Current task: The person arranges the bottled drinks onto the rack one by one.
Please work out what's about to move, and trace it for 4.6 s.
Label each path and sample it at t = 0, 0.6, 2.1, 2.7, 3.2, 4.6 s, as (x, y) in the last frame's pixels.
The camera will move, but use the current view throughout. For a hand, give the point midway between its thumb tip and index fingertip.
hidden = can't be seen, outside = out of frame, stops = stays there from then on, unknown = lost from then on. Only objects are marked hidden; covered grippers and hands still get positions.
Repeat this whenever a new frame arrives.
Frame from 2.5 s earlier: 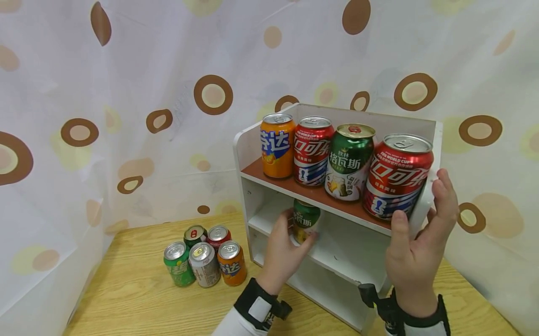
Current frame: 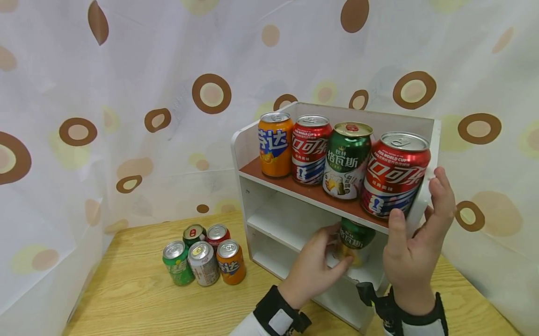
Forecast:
green and gold kvass can: (354, 243) (366, 246) stops
left hand: (351, 237) (360, 242) (303, 234) (250, 235) (246, 243) (247, 250)

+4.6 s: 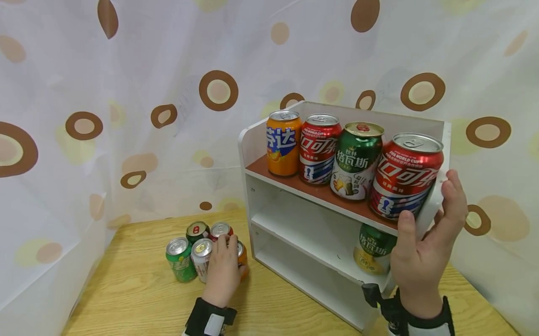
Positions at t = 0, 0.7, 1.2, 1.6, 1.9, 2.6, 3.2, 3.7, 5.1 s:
orange Fanta can: (241, 260) (243, 259) (245, 259) (246, 259) (244, 258) (247, 256) (257, 232) (272, 222) (290, 217)
left hand: (250, 249) (254, 253) (257, 254) (257, 254) (256, 253) (257, 239) (268, 219) (282, 212) (301, 204)

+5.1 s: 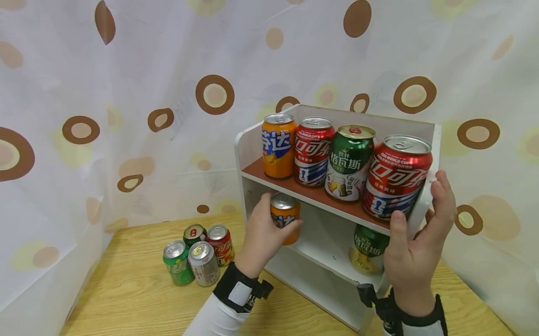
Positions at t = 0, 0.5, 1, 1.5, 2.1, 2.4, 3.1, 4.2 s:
orange Fanta can: (286, 218) (286, 218) (285, 218) (288, 217) (293, 215) (294, 215) (294, 214) (317, 225)
left hand: (297, 206) (294, 207) (292, 216) (293, 214) (299, 211) (299, 210) (293, 210) (314, 220)

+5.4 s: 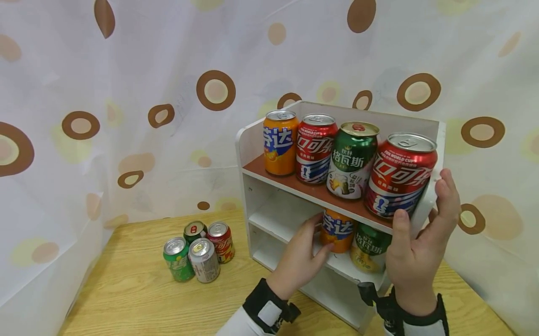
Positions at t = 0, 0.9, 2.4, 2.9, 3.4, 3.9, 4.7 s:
left hand: (332, 225) (289, 225) (221, 239) (219, 240) (219, 245) (221, 247) (225, 248)

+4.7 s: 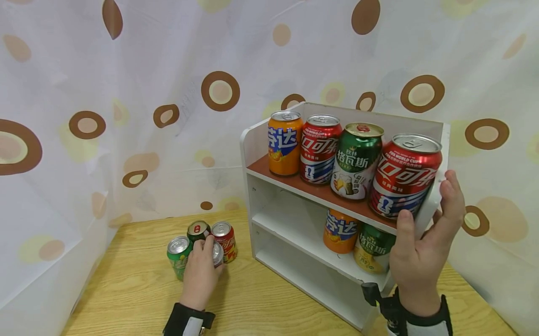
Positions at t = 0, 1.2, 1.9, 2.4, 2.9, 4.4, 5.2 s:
silver Coca-Cola can: (216, 258) (210, 250) (226, 234) (254, 220) (273, 218) (290, 214) (291, 210)
left hand: (228, 248) (223, 236) (239, 217) (266, 205) (285, 203) (300, 196) (299, 198)

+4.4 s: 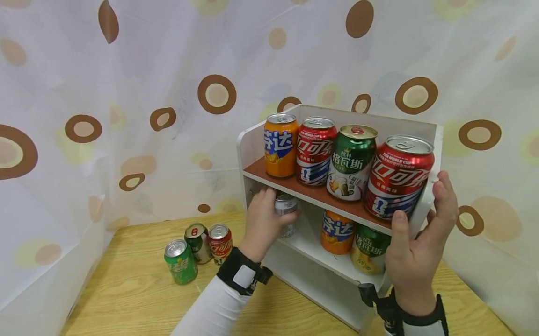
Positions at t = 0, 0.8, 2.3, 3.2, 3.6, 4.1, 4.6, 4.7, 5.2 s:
silver Coca-Cola can: (286, 216) (288, 212) (288, 213) (289, 213) (289, 213) (295, 215) (302, 216) (303, 216) (308, 217)
left hand: (297, 197) (296, 199) (292, 209) (288, 211) (289, 210) (295, 209) (302, 210) (303, 210) (308, 211)

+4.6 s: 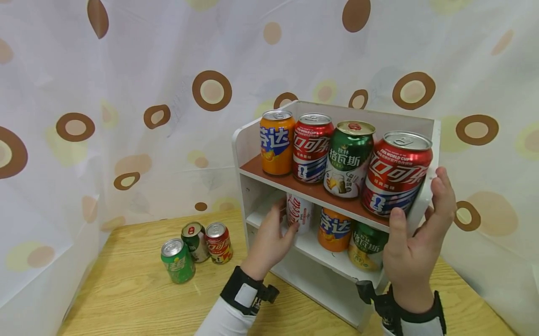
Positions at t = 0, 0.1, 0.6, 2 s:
left hand: (299, 208) (300, 208) (305, 209) (239, 217)

